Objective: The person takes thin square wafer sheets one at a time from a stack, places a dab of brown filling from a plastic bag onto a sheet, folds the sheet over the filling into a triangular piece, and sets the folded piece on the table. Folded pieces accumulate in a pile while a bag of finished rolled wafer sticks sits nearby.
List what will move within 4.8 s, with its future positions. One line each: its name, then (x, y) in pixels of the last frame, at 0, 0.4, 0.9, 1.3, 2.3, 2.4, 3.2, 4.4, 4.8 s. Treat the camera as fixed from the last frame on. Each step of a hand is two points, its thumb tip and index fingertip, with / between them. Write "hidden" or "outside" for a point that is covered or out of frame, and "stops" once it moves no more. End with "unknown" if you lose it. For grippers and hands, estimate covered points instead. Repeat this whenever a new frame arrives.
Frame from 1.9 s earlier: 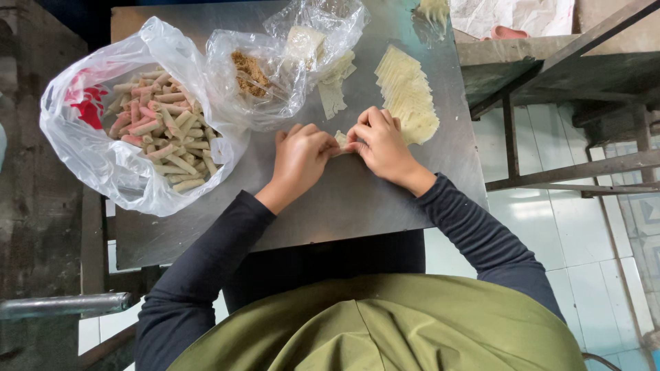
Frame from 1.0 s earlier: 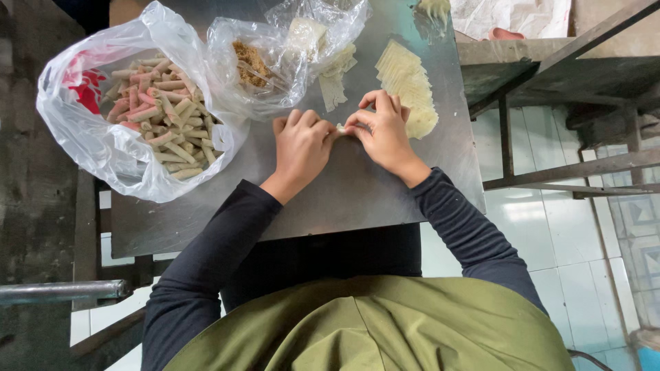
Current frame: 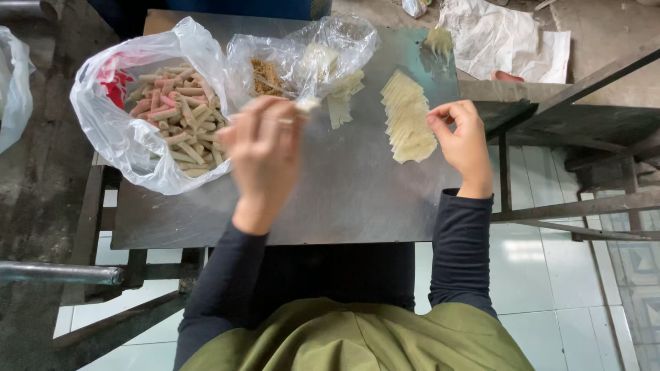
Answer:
thin pale wafer sheet: hidden (410, 152) (420, 130) (449, 98) (337, 162) (336, 163) (338, 161) (346, 154) (345, 155)
small metal spoon: (274, 89) (274, 89) (274, 89) (274, 89) hidden hidden (276, 75) (368, 156) (368, 158)
left hand: (299, 118)/(289, 111) (254, 107)/(256, 84) (396, 145)/(398, 141) (392, 154)/(397, 148) (332, 152)/(325, 155) (333, 153)/(326, 156) (331, 154)/(326, 152) (326, 156)/(324, 145) (326, 155)/(324, 144)
right hand: (428, 118)/(432, 113) (408, 167)/(408, 155) (432, 127)/(431, 122) (455, 100)/(455, 96) (293, 94)/(287, 86) (291, 91)/(288, 87) (278, 71)/(279, 74) (389, 162)/(384, 156) (391, 165)/(380, 157)

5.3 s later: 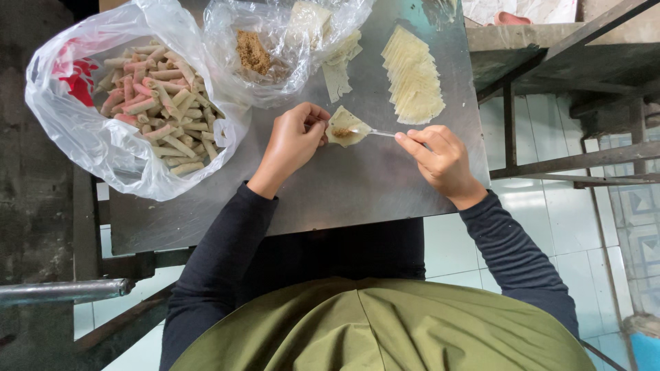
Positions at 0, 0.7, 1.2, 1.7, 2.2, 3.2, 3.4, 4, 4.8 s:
thin pale wafer sheet: (346, 128) (347, 133) (350, 127) (349, 126) (343, 122) (342, 119) stops
small metal spoon: (377, 132) (275, 63) (271, 70) stops
left hand: (321, 122)/(326, 118) (335, 133)/(330, 125) (339, 133)/(336, 131) (342, 133)/(338, 135) (340, 144)/(338, 138) (335, 133)/(332, 130) (335, 131)/(330, 132) (335, 127)/(333, 125) (335, 120)/(334, 117)
right hand: (420, 145)/(399, 134) (278, 50)/(279, 25) (369, 130)/(377, 120) (363, 132)/(367, 124) (355, 141)/(348, 128) (351, 128)/(355, 123) (349, 136)/(355, 127) (350, 127)/(354, 124) (351, 121)/(355, 116)

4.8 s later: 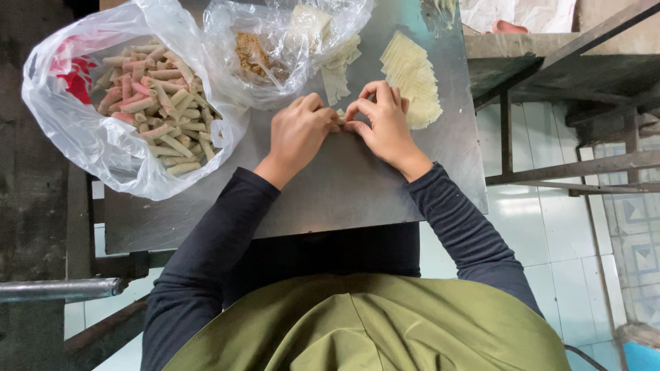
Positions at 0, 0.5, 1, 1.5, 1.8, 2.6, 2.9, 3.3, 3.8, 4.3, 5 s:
thin pale wafer sheet: (340, 118) (340, 107) (340, 105) (347, 99) (180, 59) hidden hidden hidden hidden hidden hidden
thin pale wafer sheet: hidden hidden hidden hidden hidden (413, 97) (405, 114) (415, 106) (419, 91) (352, 142) (352, 142)
torn wafer scrap: (335, 86) (335, 86) (335, 86) (335, 86) (335, 86) (335, 86) (335, 86) (335, 86) (338, 87) (342, 81) (336, 99)
left hand: (333, 123)/(332, 120) (331, 93)/(325, 88) (328, 99)/(328, 92) (331, 103)/(329, 97) (171, 86)/(161, 88) (387, 118)/(393, 114) (390, 110)/(396, 102) (388, 109)/(391, 107) (327, 90)/(321, 80) (339, 76)/(334, 70) (344, 99)/(338, 88)
right hand: (349, 125)/(353, 120) (343, 91)/(353, 84) (366, 104)/(344, 104) (382, 85)/(369, 65) (440, 88)/(436, 75) (398, 127)/(406, 114) (412, 114)/(412, 108) (422, 95)/(422, 95) (420, 89)/(422, 88) (346, 71)/(350, 51) (342, 101)/(340, 94)

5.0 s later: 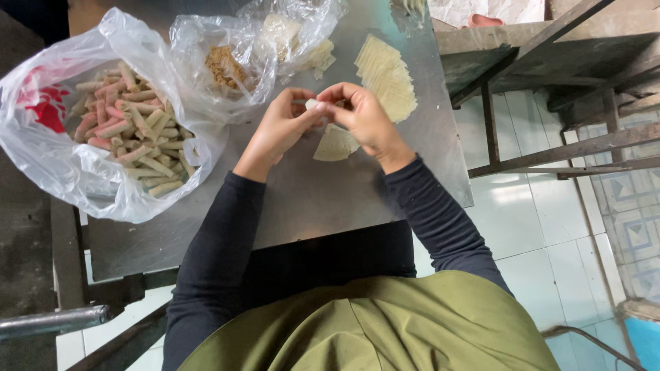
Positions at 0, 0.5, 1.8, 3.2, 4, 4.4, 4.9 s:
small metal spoon: (238, 85) (238, 85) (247, 83) (346, 121) (356, 140) (361, 142) (298, 78)
left hand: (322, 105)/(316, 95) (321, 117)/(318, 113) (248, 129)/(242, 108) (320, 151)/(313, 151) (320, 147)/(312, 135) (318, 147)/(314, 134) (329, 148)/(324, 141)
right hand: (322, 107)/(319, 100) (322, 109)/(318, 103) (255, 92)/(253, 77) (371, 127)/(362, 121) (382, 139)/(368, 137) (390, 145)/(381, 142) (317, 87)/(317, 81)

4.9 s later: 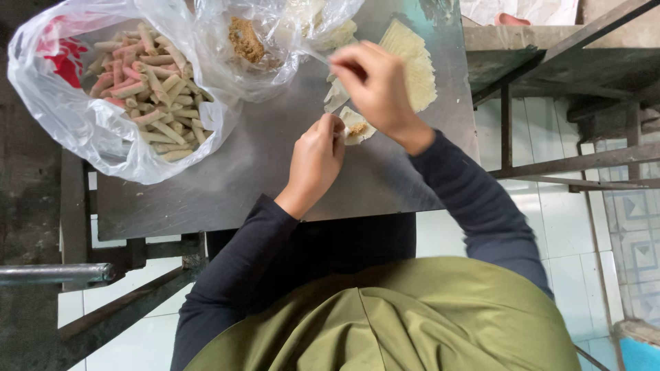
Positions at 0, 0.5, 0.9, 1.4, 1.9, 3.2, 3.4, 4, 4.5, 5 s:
thin pale wafer sheet: (356, 127) (357, 125) (355, 123) (351, 120) (349, 117) (350, 118) (349, 117) (349, 111) (349, 113) (344, 86)
small metal spoon: (318, 57) (256, 54) stops
left hand: (341, 132)/(337, 125) (346, 134)/(344, 133) (348, 138)/(345, 138) (347, 146)/(348, 135) (344, 135)/(343, 136) (346, 126)/(341, 122) (347, 126)/(340, 126) (343, 119)/(339, 120) (338, 101)/(328, 96) (342, 95)/(327, 93)
right hand: (337, 68)/(337, 61) (372, 87)/(373, 77) (374, 129)/(380, 127) (362, 137)/(364, 125) (358, 150)/(354, 132) (354, 123)/(360, 119) (355, 126)/(360, 121) (356, 114)/(357, 110) (350, 104)/(361, 99) (397, 115)/(406, 100)

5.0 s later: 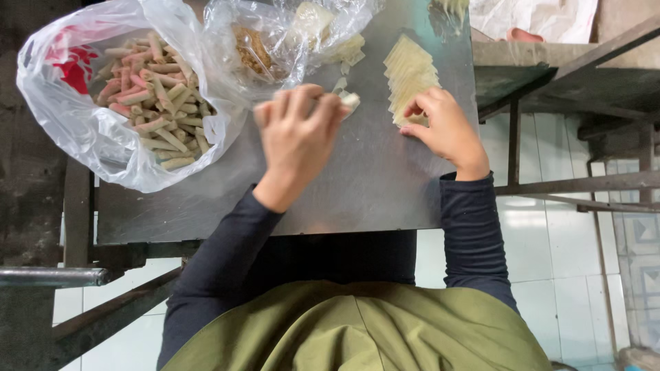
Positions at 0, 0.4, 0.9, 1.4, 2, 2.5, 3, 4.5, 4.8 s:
thin pale wafer sheet: hidden hidden (410, 109) (424, 96) (477, 74) (474, 73) (461, 78) (376, 147) (376, 147)
thin pale wafer sheet: hidden hidden hidden hidden (412, 110) (417, 78) (384, 128) (327, 161) (299, 155)
thin pale wafer sheet: hidden hidden hidden hidden hidden (421, 111) (421, 111) (410, 109) (407, 119)
left hand: (346, 109)/(332, 107) (174, 64)/(162, 58) (389, 120)/(394, 117) (393, 119)/(392, 107) (412, 99)/(407, 96) (438, 76)/(436, 69) (386, 108)/(397, 106) (323, 163)/(325, 156) (359, 164)/(361, 163)
right hand: (402, 130)/(411, 116) (404, 125)/(407, 117) (412, 123)/(408, 113) (431, 90)/(430, 89) (495, 63)/(493, 61) (493, 62)/(492, 61) (476, 68)/(475, 66) (427, 113)/(426, 109) (425, 114)/(419, 113)

